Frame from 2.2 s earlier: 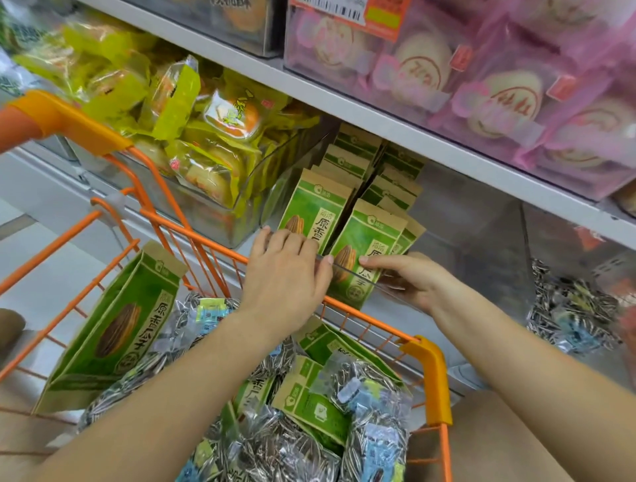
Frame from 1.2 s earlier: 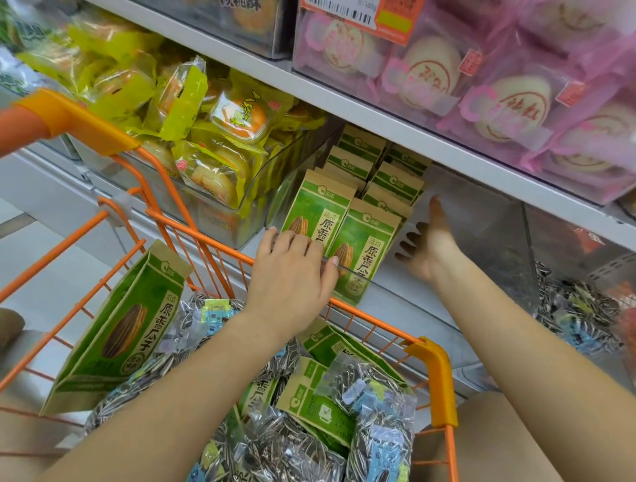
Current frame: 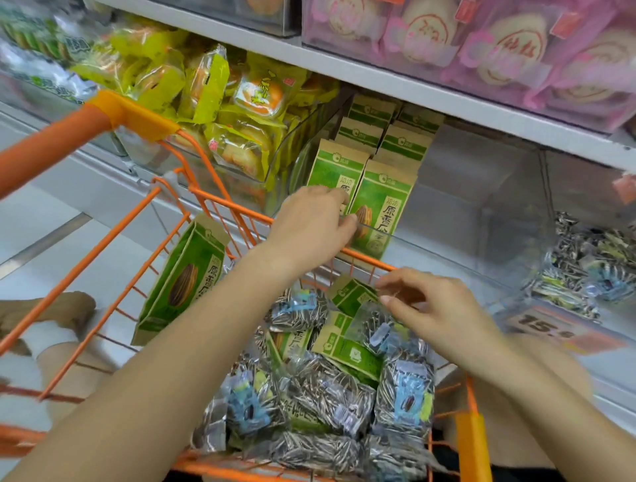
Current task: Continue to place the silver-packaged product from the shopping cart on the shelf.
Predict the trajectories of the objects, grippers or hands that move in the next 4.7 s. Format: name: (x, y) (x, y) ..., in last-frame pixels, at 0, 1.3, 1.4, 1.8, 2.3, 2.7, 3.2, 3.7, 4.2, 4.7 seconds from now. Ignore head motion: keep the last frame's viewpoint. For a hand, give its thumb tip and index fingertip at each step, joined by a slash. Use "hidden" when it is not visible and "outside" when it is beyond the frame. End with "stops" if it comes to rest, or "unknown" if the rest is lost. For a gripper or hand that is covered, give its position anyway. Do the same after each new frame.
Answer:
silver sunflower seed bag: (383, 333) (424, 271) (451, 272) (506, 281) (504, 279) (568, 284) outside (634, 294) (622, 305) (624, 306)
silver sunflower seed bag: (405, 393) (405, 393) (405, 393) (400, 350) (446, 295) (522, 291) outside outside (625, 326) (628, 322)
left hand: (355, 210)/(347, 195) (366, 302)/(365, 302) (387, 341)/(376, 321) (395, 292)/(398, 300) (483, 217)/(481, 238) (531, 210)/(535, 240) (520, 253)/(482, 237) (537, 253)/(483, 249) (519, 258)/(473, 268) (520, 257)/(476, 267)
right hand: (378, 298)/(368, 286) (417, 278)/(421, 262) (443, 282)/(443, 271) (492, 291)/(499, 284) (500, 297)/(495, 273) (529, 314)/(529, 268) outside outside (635, 338)/outside outside

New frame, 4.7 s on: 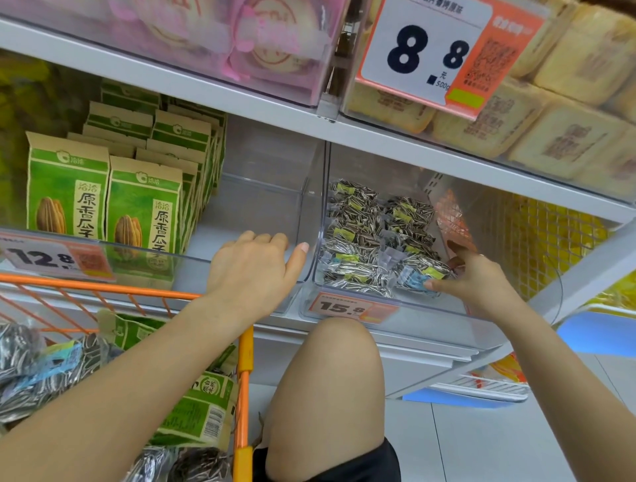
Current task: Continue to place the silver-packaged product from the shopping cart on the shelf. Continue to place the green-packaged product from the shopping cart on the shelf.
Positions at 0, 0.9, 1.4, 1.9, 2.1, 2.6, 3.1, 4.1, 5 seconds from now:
silver sunflower seed bag: (419, 276) (415, 276) (406, 280) stops
green sunflower seed packet: (202, 412) (202, 412) (202, 412) (202, 412) (161, 386) (199, 373) (111, 381) (42, 309) (117, 223)
bunch of green seed packets: outside outside outside outside outside outside outside outside (67, 276)
left hand: (302, 244)/(278, 260) (298, 246)/(275, 269) (273, 269)/(280, 261) (32, 391)/(46, 355) (28, 401)/(41, 360) (21, 387)/(35, 358) outside outside (14, 226)/(35, 241)
right hand: (421, 283)/(447, 244) (407, 281)/(431, 261) (358, 270)/(354, 253) (136, 455)/(116, 372) (174, 436)/(111, 368) (192, 381)/(196, 377) (119, 372)/(108, 367) (31, 295)/(23, 292) (31, 238)/(87, 216)

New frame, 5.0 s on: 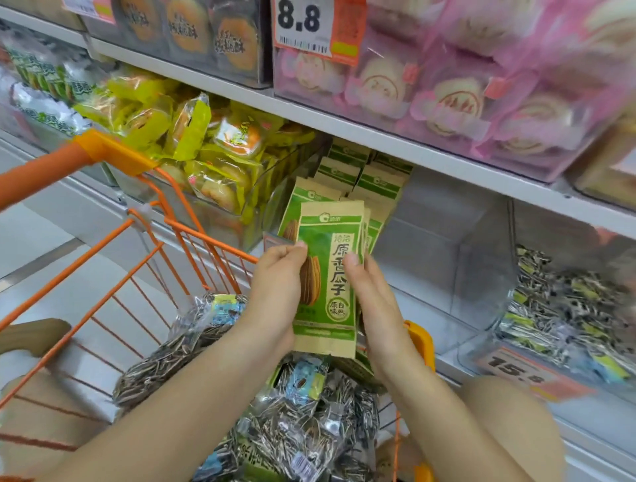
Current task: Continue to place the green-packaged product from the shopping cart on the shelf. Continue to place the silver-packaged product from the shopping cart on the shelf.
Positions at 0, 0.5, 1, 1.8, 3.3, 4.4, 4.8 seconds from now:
green sunflower seed packet: (364, 248) (438, 242) (439, 209) (425, 199) (418, 206) stops
bunch of green seed packets: (328, 278) (432, 237) (429, 210) (416, 204) (379, 275) stops
green sunflower seed packet: (356, 370) (356, 370) (356, 370) (356, 370) (299, 304) (341, 286) (347, 282)
silver sunflower seed bag: (159, 368) (159, 368) (159, 368) (159, 368) (159, 368) (159, 368) (147, 374)
left hand: (307, 239)/(314, 251) (333, 236)/(311, 212) (334, 241)/(318, 228) (334, 243)/(323, 238) (259, 285)/(263, 265) (183, 317)/(188, 299) (253, 356)/(256, 365)
right hand: (340, 251)/(339, 239) (443, 226)/(431, 228) (440, 205)/(449, 200) (424, 217)/(426, 203) (288, 312)/(283, 298) (339, 280)/(341, 275) (347, 276)/(350, 271)

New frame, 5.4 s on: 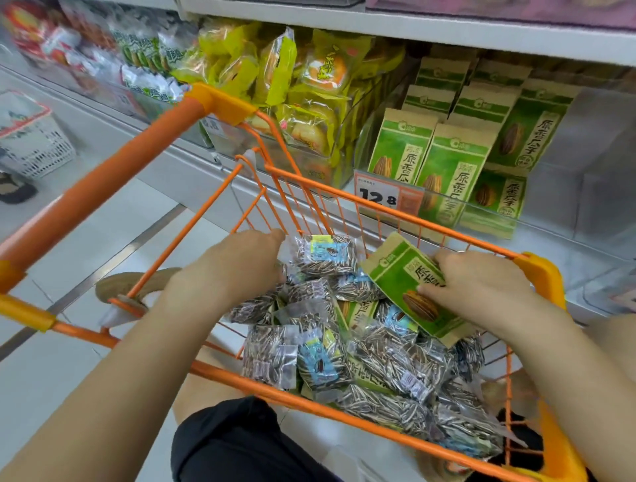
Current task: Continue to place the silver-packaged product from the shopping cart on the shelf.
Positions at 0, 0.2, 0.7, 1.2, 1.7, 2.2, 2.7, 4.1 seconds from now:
green sunflower seed packet: (417, 290) (439, 295) stops
silver sunflower seed bag: (253, 306) (276, 283) (346, 246) (359, 251) (395, 238) (408, 217) (597, 196) outside
silver sunflower seed bag: (321, 358) (321, 358) (321, 358) (321, 358) (318, 356) (382, 247) (602, 241) outside
left hand: (281, 271)/(281, 234) (284, 271)/(275, 212) (353, 275)/(346, 255) (296, 220)/(301, 221) (316, 317)/(305, 318) (374, 174)/(364, 191) (540, 89)/(536, 95) outside/(613, 206)
right hand: (412, 278)/(431, 264) (385, 254)/(397, 243) (388, 204)/(341, 247) (378, 278)/(383, 257) (392, 259)/(381, 245) (413, 206)/(380, 211) (612, 253)/(612, 213) outside

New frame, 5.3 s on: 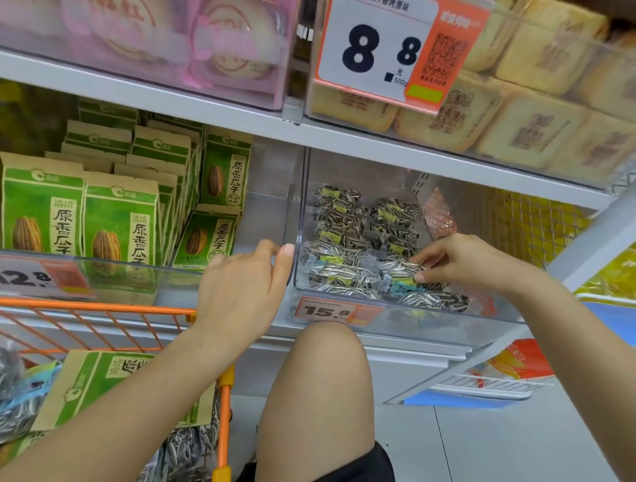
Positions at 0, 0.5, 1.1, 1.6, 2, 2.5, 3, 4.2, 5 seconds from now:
silver sunflower seed bag: (431, 298) (430, 297) (432, 301) (422, 301) (420, 297) (417, 298) (417, 296) hidden hidden
left hand: (286, 245)/(274, 262) (286, 246)/(273, 267) (286, 247)/(272, 267) (287, 247)/(271, 272) (285, 247)/(270, 274) (285, 246)/(269, 278) (285, 249)/(278, 268) outside outside
right hand: (412, 279)/(406, 264) (420, 276)/(422, 275) (460, 312)/(456, 301) (444, 312)/(447, 306) (424, 271)/(450, 301) (413, 270)/(440, 289) (427, 257)/(447, 278) outside outside

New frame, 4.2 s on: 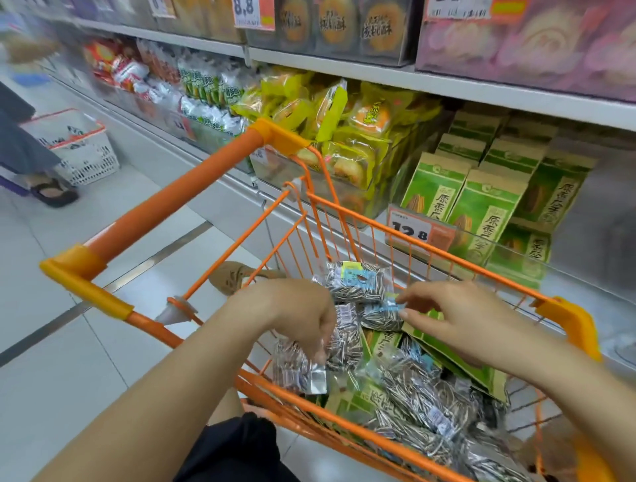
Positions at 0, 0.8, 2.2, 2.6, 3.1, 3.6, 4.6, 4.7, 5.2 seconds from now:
silver sunflower seed bag: (298, 366) (399, 275) (426, 260) (422, 263) outside outside outside outside outside
silver sunflower seed bag: (355, 281) (355, 281) (435, 239) (446, 253) outside outside outside outside outside
left hand: (327, 361)/(318, 347) (390, 322)/(388, 310) (447, 217)/(428, 209) (469, 218)/(444, 204) outside outside outside outside outside
right hand: (394, 307)/(387, 294) (404, 287)/(404, 258) (451, 236)/(427, 236) (441, 256)/(414, 252) outside outside outside outside outside

